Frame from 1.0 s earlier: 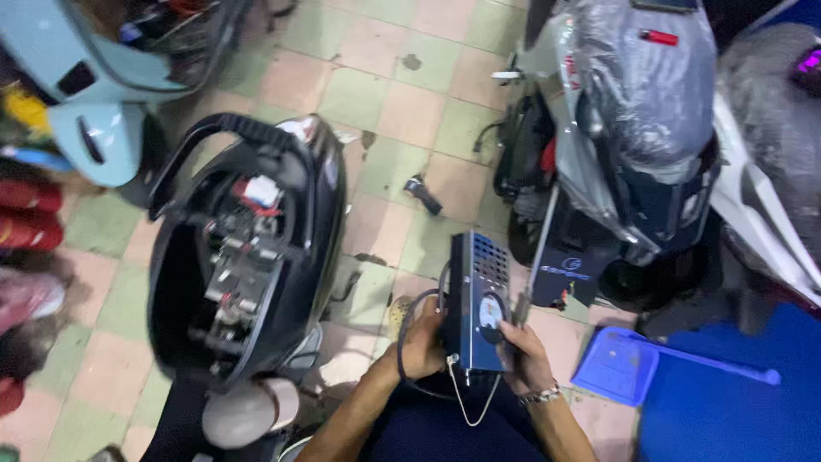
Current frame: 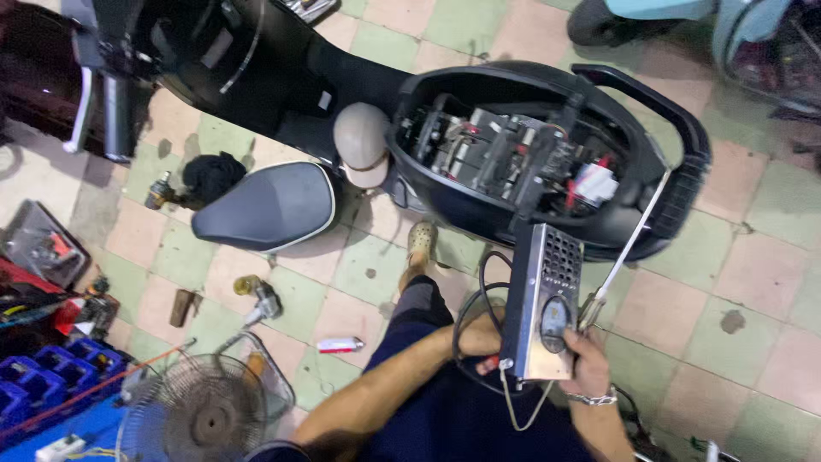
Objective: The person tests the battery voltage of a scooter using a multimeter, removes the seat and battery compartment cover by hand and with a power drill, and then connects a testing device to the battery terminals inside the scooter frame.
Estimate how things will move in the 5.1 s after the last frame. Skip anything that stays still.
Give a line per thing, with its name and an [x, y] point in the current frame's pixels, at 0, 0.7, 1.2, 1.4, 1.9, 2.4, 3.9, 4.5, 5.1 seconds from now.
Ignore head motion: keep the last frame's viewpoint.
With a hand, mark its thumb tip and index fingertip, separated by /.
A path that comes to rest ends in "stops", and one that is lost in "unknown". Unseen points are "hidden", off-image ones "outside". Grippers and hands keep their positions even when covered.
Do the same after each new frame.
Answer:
silver battery load tester with clamp cables: [544, 303] [603, 271] [799, 341] outside outside outside [502, 325] [530, 292] [461, 254]
long screwdriver with dark handle: [620, 261] [734, 261] outside outside outside outside [692, 318] [521, 172] [538, 158]
orange and black screwdriver: hidden hidden hidden hidden outside outside [620, 402] [526, 332] [432, 319]
left hand: [526, 358]/[527, 357] [573, 291]/[590, 281] outside outside outside outside [568, 369]/[537, 350] [531, 332]/[519, 303] [406, 310]/[415, 300]
right hand: [567, 335]/[553, 313] [636, 299]/[625, 276] outside outside outside outside [723, 334]/[725, 343] [560, 253]/[562, 253] [501, 234]/[498, 237]

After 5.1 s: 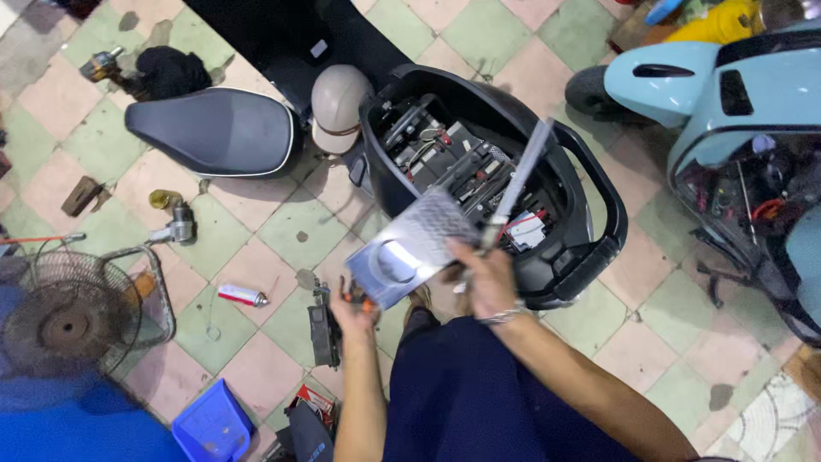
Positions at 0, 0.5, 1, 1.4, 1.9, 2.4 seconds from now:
silver battery load tester with clamp cables: [410, 249] [553, 233] stops
long screwdriver with dark handle: [514, 190] [625, 273] [644, 273] [512, 111] [498, 95] [496, 107]
orange and black screwdriver: [361, 299] [363, 193] [420, 123] hidden hidden hidden
left hand: [338, 281]/[350, 276] [347, 158]/[343, 161] [420, 89]/[420, 100] [431, 124]/[420, 137] [430, 169]/[434, 157] [415, 156]/[416, 146]
right hand: [454, 245]/[450, 247] [572, 260]/[572, 258] [583, 268]/[590, 272] [475, 147]/[471, 148] [445, 146]/[455, 140] [461, 154]/[476, 159]

